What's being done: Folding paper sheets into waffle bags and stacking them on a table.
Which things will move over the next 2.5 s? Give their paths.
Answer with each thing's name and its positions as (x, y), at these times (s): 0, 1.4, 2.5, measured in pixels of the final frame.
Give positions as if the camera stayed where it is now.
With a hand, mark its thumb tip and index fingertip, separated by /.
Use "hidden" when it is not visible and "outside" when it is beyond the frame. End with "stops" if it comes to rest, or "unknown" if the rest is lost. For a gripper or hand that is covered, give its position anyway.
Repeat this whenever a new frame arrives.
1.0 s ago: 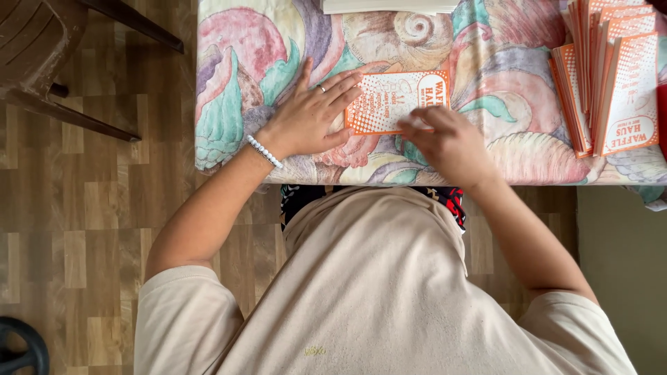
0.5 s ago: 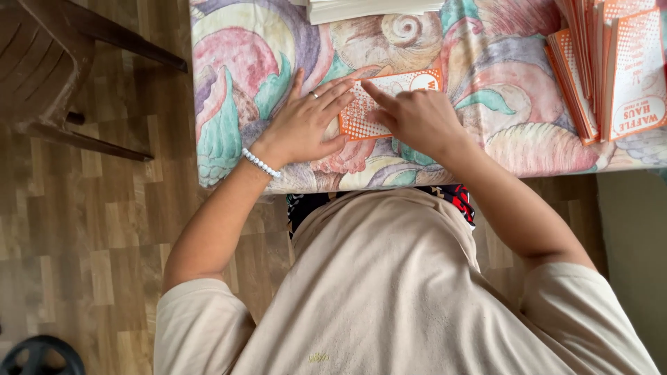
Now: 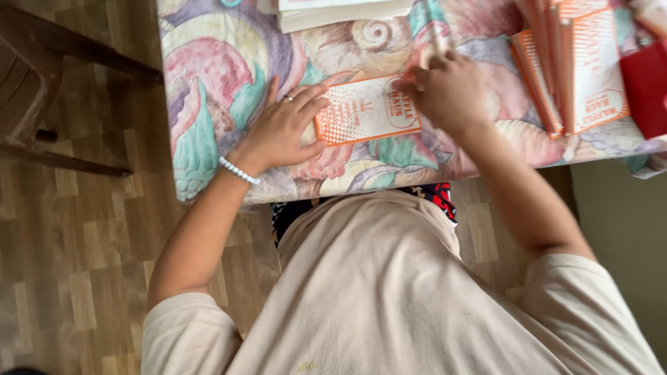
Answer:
folded orange-and-white waffle bag: (368, 109) (599, 86) (599, 86)
unfolded printed paper sheet: (339, 3) (339, 3) outside
left hand: (324, 149)/(329, 104) (312, 109)/(297, 64) (334, 9)/(343, 0)
right hand: (399, 85)/(409, 72) (578, 14)/(580, 1) outside

